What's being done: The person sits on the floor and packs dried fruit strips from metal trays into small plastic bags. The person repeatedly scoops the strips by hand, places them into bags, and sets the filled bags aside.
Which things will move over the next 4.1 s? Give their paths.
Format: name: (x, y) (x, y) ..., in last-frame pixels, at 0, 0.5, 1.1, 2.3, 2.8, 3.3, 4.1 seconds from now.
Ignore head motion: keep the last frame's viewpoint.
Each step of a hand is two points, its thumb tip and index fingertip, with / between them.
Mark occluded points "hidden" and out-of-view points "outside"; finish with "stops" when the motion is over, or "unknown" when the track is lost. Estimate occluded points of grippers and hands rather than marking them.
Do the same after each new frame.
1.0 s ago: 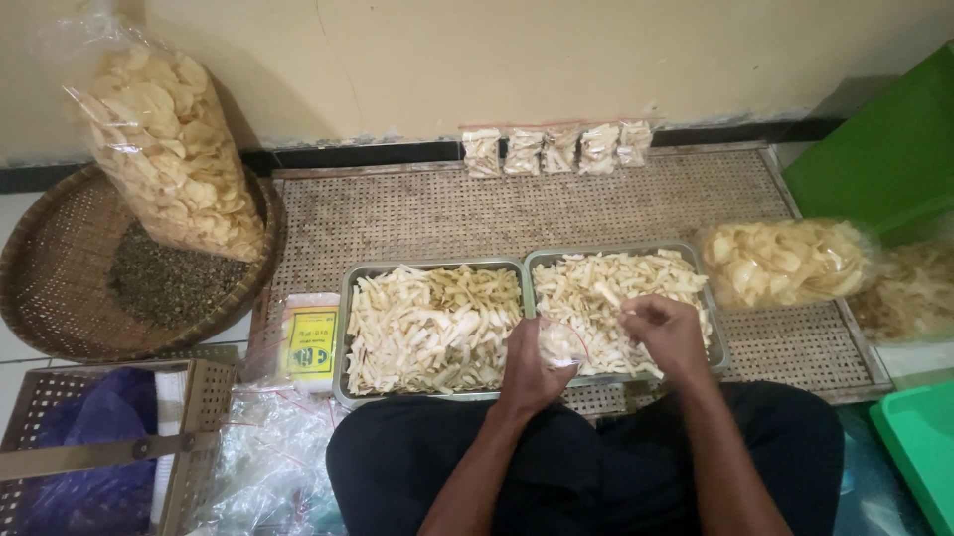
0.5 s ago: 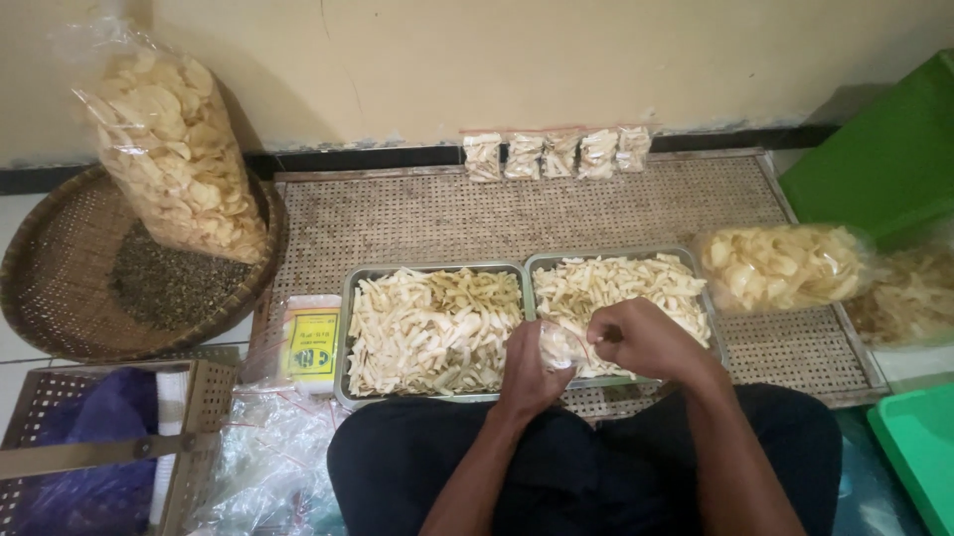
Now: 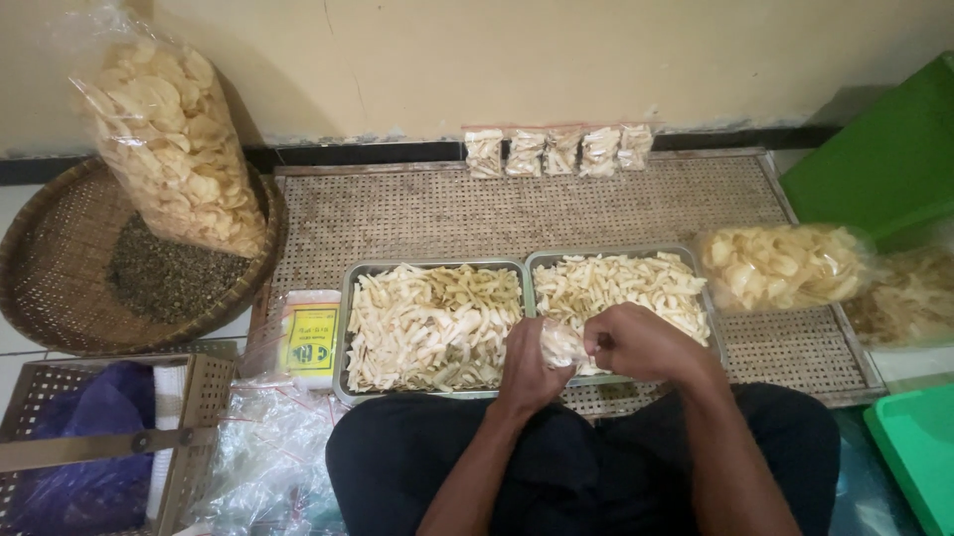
small clear plastic bag: (560, 344) (560, 344) (552, 343) (556, 350) (573, 338) (576, 323) (595, 307)
pinch of dried fruit strips: hidden hidden hidden (632, 324) (631, 320) (648, 306) hidden
left hand: (577, 364)/(553, 324) (581, 360)/(558, 330) (579, 352)/(551, 324) (575, 370)/(547, 321) (594, 356)/(564, 311) (600, 340)/(569, 296) (636, 325)/(599, 279)
right hand: (599, 362)/(598, 359) (568, 345)/(570, 339) (565, 355)/(565, 360) (631, 321)/(631, 312) (631, 313)/(628, 310) (643, 301)/(642, 292) (605, 296)/(608, 294)

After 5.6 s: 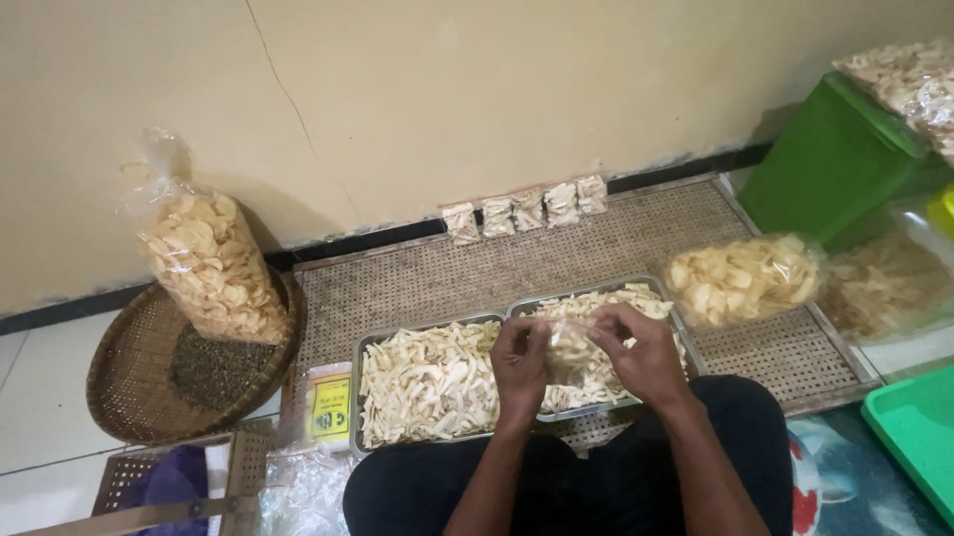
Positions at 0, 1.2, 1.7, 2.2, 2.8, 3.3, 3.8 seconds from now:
small clear plastic bag: (568, 347) (568, 362) (576, 367) (576, 362) (568, 363) stops
left hand: (544, 318)/(547, 327) (558, 337)/(552, 346) (571, 349)/(568, 349) (560, 352)/(552, 350) (555, 350)/(547, 354) (554, 355)/(550, 360) (556, 359)/(556, 357)
right hand: (589, 332)/(588, 320) (579, 340)/(579, 335) (577, 348)/(578, 346) (586, 341)/(589, 344) (584, 343)/(587, 339) (570, 347)/(568, 343) (564, 353)/(565, 350)

